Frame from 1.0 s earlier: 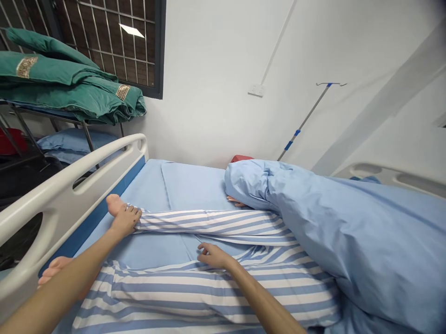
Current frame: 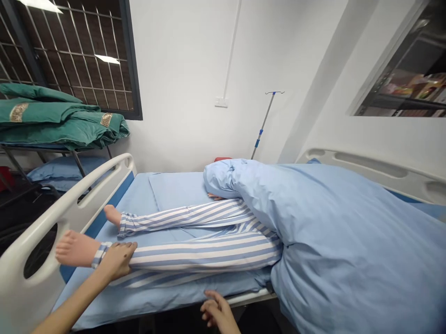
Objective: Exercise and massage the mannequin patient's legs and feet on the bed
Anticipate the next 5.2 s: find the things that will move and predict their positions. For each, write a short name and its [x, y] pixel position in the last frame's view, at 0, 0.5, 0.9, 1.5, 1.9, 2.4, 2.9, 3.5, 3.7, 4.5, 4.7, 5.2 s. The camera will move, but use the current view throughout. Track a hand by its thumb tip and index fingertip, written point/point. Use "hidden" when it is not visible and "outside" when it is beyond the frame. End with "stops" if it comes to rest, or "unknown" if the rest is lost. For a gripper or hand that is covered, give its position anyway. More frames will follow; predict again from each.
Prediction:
mannequin leg in striped pajamas: [188, 261] [192, 252] [209, 242] [219, 238] [206, 246] [193, 253] [209, 239] [211, 240] [206, 244] [206, 246] [217, 240] [215, 242]
right hand: [204, 301]/[205, 294] [210, 274]/[210, 270] [236, 266]/[229, 257] [244, 262]/[240, 258] [235, 269]/[231, 263] [211, 274]/[210, 269] [236, 263]/[229, 251] [234, 263]/[227, 252] [228, 267]/[224, 255] [228, 265]/[227, 263] [237, 261]/[234, 256] [234, 262]/[231, 257]

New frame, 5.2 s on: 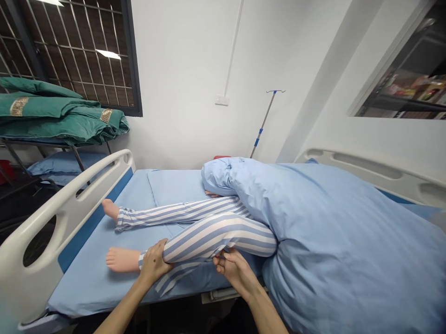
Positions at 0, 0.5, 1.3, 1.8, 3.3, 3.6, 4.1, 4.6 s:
mannequin leg in striped pajamas: [209, 237] [193, 244] [184, 252] [183, 251] stops
left hand: [167, 261]/[169, 241] [131, 262]/[140, 245] [116, 260]/[129, 247] [116, 255]/[129, 245] [120, 265]/[132, 250] [130, 261]/[134, 249] [129, 242]/[132, 242] [127, 249]/[131, 246]
right hand: [225, 254]/[222, 250] [207, 261]/[207, 259] [192, 268]/[193, 269] [194, 270]/[196, 271] [190, 296]/[191, 292] [182, 290]/[182, 284] [177, 249]/[175, 245] [180, 242]/[180, 244]

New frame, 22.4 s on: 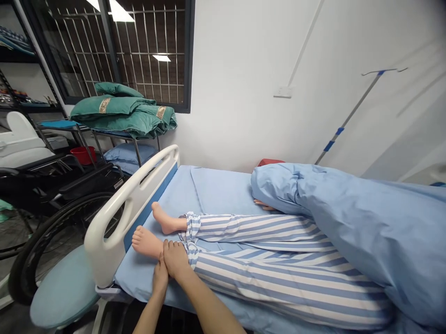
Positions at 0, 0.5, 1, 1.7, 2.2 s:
right hand: [165, 254]/[166, 242] [164, 235]/[164, 222] [165, 231]/[170, 219] stops

